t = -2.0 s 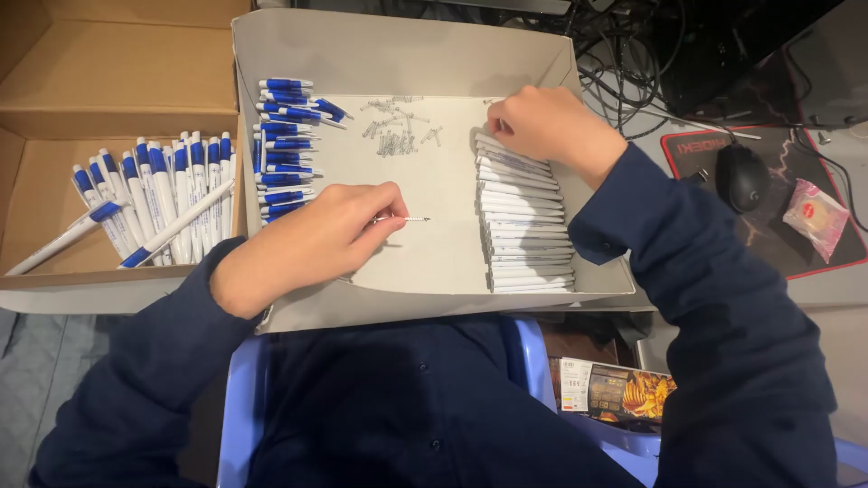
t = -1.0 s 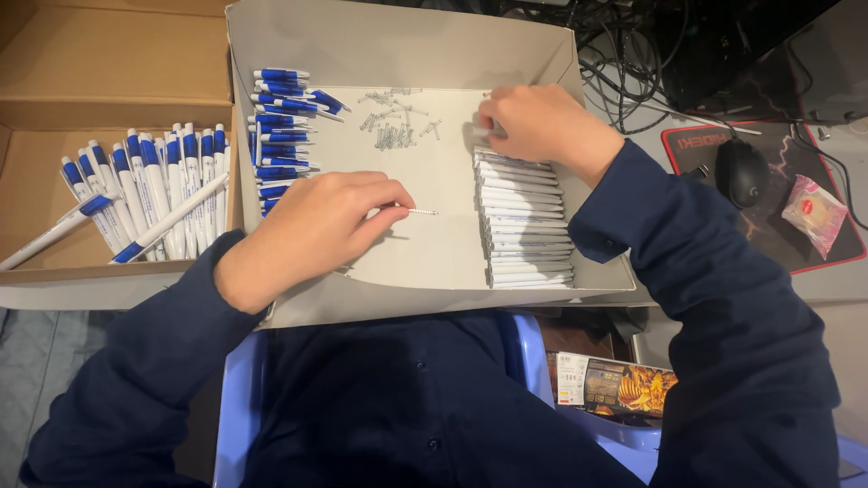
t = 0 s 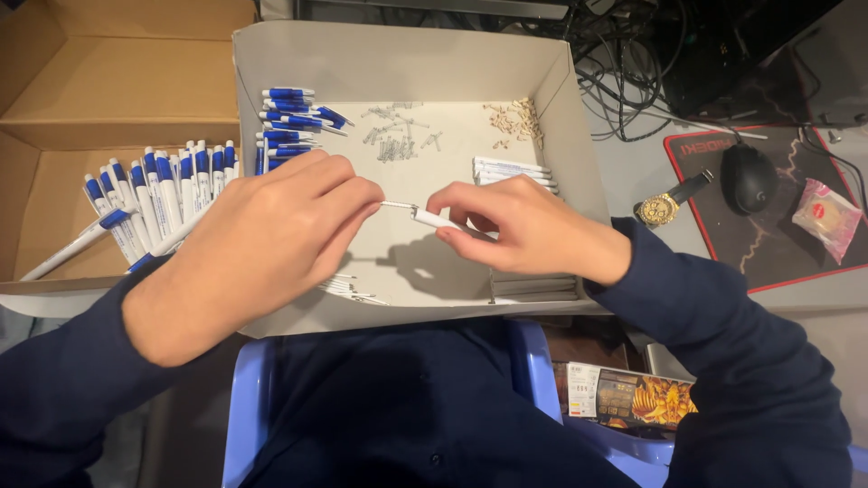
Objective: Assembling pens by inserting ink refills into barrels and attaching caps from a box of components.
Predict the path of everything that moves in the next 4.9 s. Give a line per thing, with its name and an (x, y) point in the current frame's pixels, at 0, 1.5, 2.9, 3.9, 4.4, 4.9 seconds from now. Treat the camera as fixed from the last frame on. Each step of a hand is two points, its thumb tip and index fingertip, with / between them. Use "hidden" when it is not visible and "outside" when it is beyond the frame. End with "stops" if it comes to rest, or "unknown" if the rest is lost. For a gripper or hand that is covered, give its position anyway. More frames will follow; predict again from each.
white pen barrel: (450, 225) (432, 232) (444, 233) stops
left hand: (371, 205)/(362, 204) (329, 97)/(342, 91) (383, 227)/(441, 210) (376, 239)/(441, 225) (387, 245)/(440, 224) (382, 243)/(441, 224)
right hand: (444, 234)/(433, 217) (437, 238)/(431, 230) (444, 239)/(463, 239) (458, 235)/(441, 204) (509, 131)/(508, 138) (502, 123)/(508, 135)

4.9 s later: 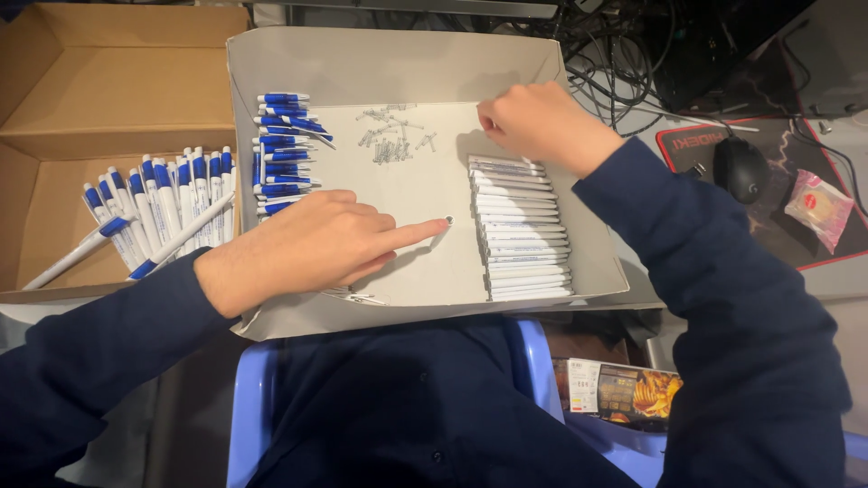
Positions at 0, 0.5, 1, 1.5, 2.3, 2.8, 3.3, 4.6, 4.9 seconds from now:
white pen barrel: (442, 232) (442, 227) (439, 228) (439, 229) (434, 232) (432, 234) (432, 214) (459, 227) (462, 239)
blue and white pen cap: hidden hidden hidden (396, 247) (389, 213) (408, 195) (389, 201) (398, 228) (402, 242)
tiny beige click piece: hidden (454, 200) (449, 212) (442, 215) hidden hidden (431, 203) hidden hidden
left hand: (381, 243)/(438, 224) (387, 250)/(438, 219) (385, 251)/(438, 220) (388, 254)/(428, 219) (387, 219)/(390, 203) (393, 210)/(422, 185) (396, 207)/(410, 193) (407, 236)/(416, 223) (412, 247)/(422, 233)
right hand: (496, 123)/(503, 134) (466, 195)/(470, 195) (463, 205)/(462, 204) (451, 207)/(449, 206) (441, 211)/(442, 208) (439, 235)/(430, 224) (435, 225)/(442, 224) (432, 233)/(405, 208) (436, 244)/(407, 215)

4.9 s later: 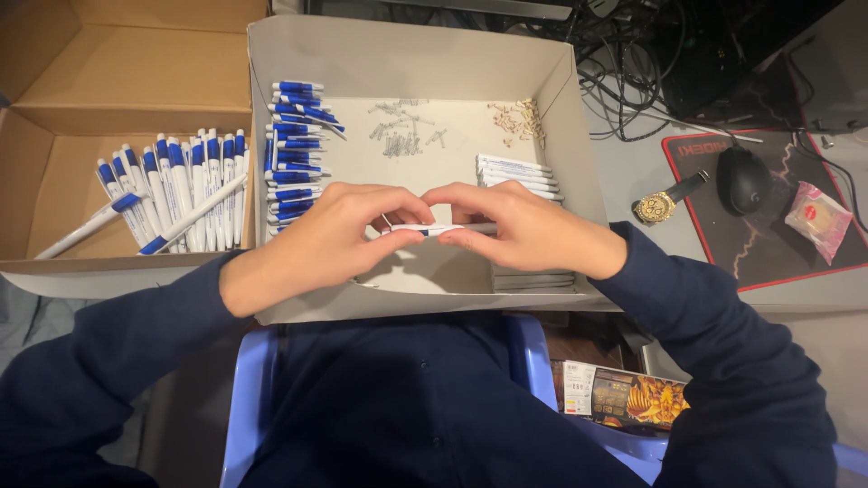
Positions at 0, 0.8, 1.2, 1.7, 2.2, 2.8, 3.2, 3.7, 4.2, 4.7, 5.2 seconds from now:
white pen barrel: (471, 229) (471, 226) (464, 230) (463, 231) (461, 230) (443, 222) (465, 233) (469, 227) (465, 228) stops
blue and white pen cap: (411, 230) (405, 225) (406, 230) (412, 230) (423, 226) (364, 215) (389, 230) (405, 224) (403, 230) stops
left hand: (421, 236)/(431, 223) (416, 230)/(425, 220) (413, 237)/(424, 228) (418, 240)/(431, 226) (420, 241)/(436, 228) (375, 224)/(398, 212) (407, 234)/(425, 222) (415, 231)/(440, 220) (418, 242)/(444, 222) (424, 243)/(449, 224) (429, 240)/(444, 226)
right hand: (445, 233)/(417, 204) (462, 230)/(435, 213) (457, 233)/(468, 233) (459, 232)/(463, 234) (456, 234)/(446, 226) (513, 239)/(490, 182) (502, 245)/(484, 224) (505, 236)/(497, 246) (498, 234)/(502, 261) (497, 234)/(508, 271) (497, 233)/(511, 279)

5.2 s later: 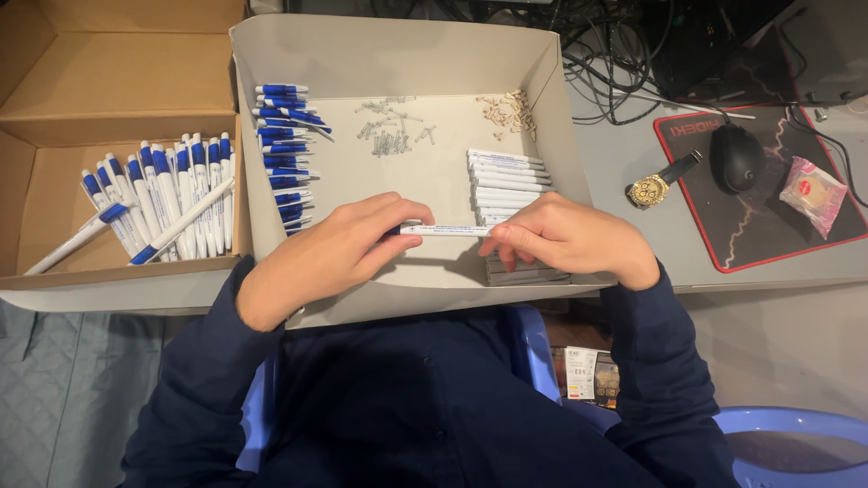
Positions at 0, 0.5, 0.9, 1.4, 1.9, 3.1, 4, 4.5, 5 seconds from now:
left hand: (420, 239)/(435, 224) (419, 230)/(429, 227) (415, 229)/(426, 233) (413, 242)/(426, 222) (411, 233)/(419, 234) (419, 252)/(427, 238) (417, 259)/(421, 241) (413, 257)/(416, 237) (416, 243)/(416, 249)
right hand: (488, 229)/(505, 274) (497, 240)/(487, 244) (493, 239)/(503, 261) (488, 233)/(504, 266) (495, 240)/(495, 249) (500, 235)/(508, 269) (495, 239)/(503, 262) (496, 234)/(505, 266) (496, 251)/(492, 255)

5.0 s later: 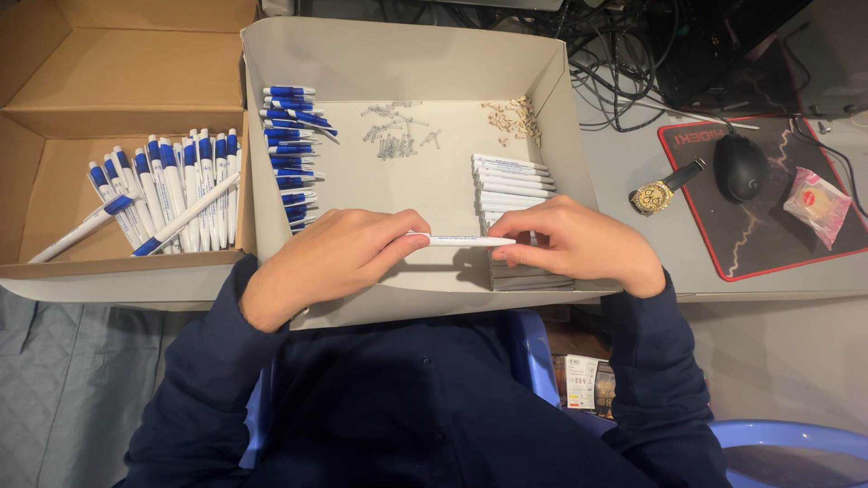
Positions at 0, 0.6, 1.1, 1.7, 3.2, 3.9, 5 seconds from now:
left hand: (420, 240)/(419, 247) (421, 258)/(421, 237) (422, 252)/(420, 236) (421, 247)/(418, 243) (420, 234)/(415, 246) (429, 264)/(425, 249) (429, 248)/(417, 257)
right hand: (500, 251)/(495, 255) (499, 243)/(498, 261) (501, 243)/(501, 262) (499, 246)/(497, 257) (494, 249)/(492, 253) (493, 242)/(509, 271) (497, 250)/(481, 258)

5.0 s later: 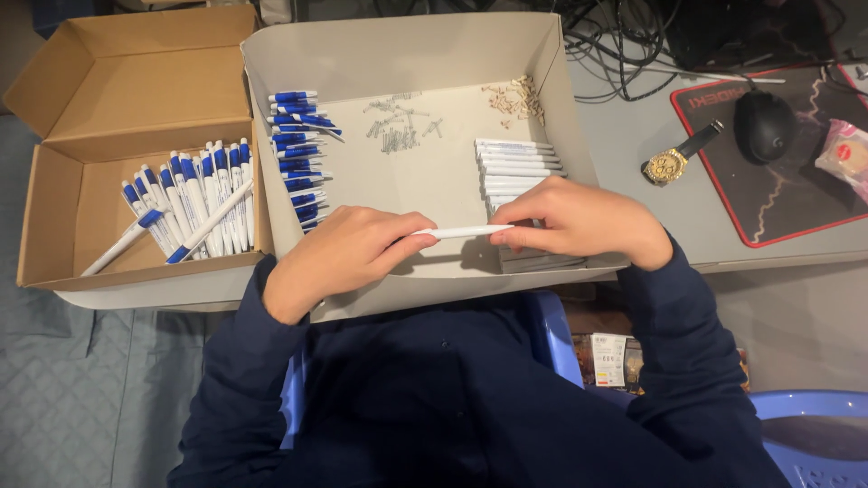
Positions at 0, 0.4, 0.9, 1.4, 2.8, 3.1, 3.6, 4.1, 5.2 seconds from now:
white pen barrel: (465, 232) (454, 233) (455, 237) (439, 229) (169, 193) (180, 218) stops
blue and white pen cap: (398, 238) (398, 238) (402, 240) (383, 232) (170, 137) (199, 162) stops
assembled white and blue pen: (210, 222) (210, 222) (210, 222) (210, 222) (210, 222) (210, 222) (197, 244) hidden (147, 274)
left hand: (430, 239)/(422, 247) (429, 245)/(425, 245) (429, 242)/(420, 251) (407, 247)/(415, 221) (191, 157)/(160, 173) (201, 171)/(170, 181) (207, 224)/(200, 230) (156, 195)/(137, 195) (359, 287)/(353, 288)
right hand: (499, 235)/(485, 245) (494, 233)/(515, 258) (494, 239)/(512, 256) (492, 249)/(504, 259) (503, 217)/(503, 228) (503, 218)/(504, 228) (503, 218)/(503, 228) (500, 219)/(501, 228) (523, 214)/(516, 216)

